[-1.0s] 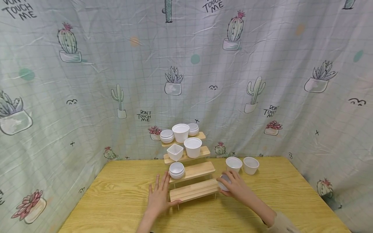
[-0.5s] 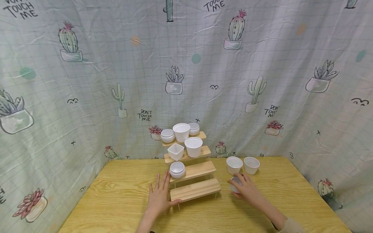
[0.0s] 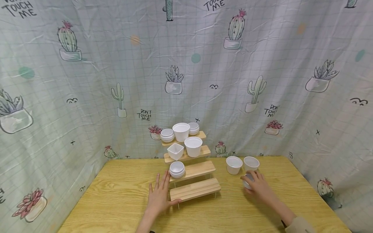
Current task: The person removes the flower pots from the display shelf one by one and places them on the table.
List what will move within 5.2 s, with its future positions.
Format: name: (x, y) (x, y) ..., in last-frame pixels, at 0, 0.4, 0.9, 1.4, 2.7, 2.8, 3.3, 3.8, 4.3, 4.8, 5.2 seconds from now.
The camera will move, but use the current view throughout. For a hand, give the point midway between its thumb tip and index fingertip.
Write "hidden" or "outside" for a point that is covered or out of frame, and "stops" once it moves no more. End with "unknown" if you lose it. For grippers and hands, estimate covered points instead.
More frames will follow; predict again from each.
small round white pot: (249, 182) (255, 179) (261, 175) (264, 170) (267, 167) stops
right hand: (242, 183) (248, 180) (253, 176) (257, 171) stops

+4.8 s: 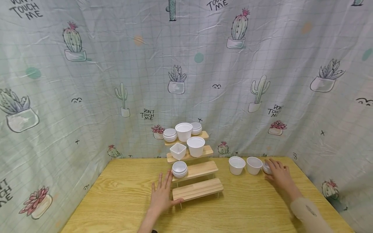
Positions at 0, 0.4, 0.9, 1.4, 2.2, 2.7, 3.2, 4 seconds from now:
right hand: (265, 169) (262, 170) (260, 171) (250, 174) (232, 180) (216, 185) (196, 184) (175, 174)

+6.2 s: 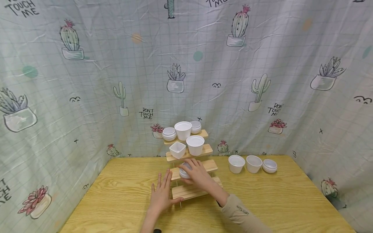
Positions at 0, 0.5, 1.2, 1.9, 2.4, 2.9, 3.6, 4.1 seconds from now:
small round white pot: (186, 170) (191, 173) (198, 179) (210, 186) (219, 187) (226, 185) (235, 180) (237, 178)
right hand: (178, 174) (184, 176) (191, 182) (203, 189) (211, 190) (218, 187) (226, 181) (230, 180)

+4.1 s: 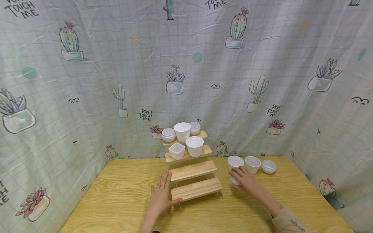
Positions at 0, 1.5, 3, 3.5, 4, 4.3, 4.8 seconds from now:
right hand: (229, 181) (230, 182) (225, 178) (218, 174) (210, 166) (205, 161) (197, 153)

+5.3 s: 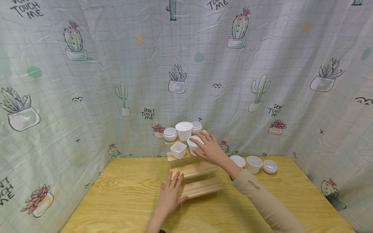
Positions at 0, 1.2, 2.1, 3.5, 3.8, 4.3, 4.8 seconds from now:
tapered white flower pot: (196, 146) (196, 144) (197, 146) (207, 158) (212, 162) (220, 169) (229, 176)
right hand: (190, 146) (185, 144) (187, 147) (200, 160) (204, 164) (211, 172) (219, 177)

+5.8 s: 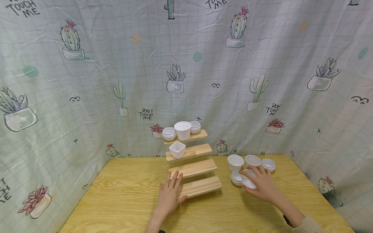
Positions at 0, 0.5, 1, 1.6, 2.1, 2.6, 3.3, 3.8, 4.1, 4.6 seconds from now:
tapered white flower pot: (250, 179) (258, 178) stops
right hand: (240, 180) (249, 178) (251, 175) (250, 173) (249, 173) (249, 173) (249, 173) (247, 171) (242, 171) (231, 168)

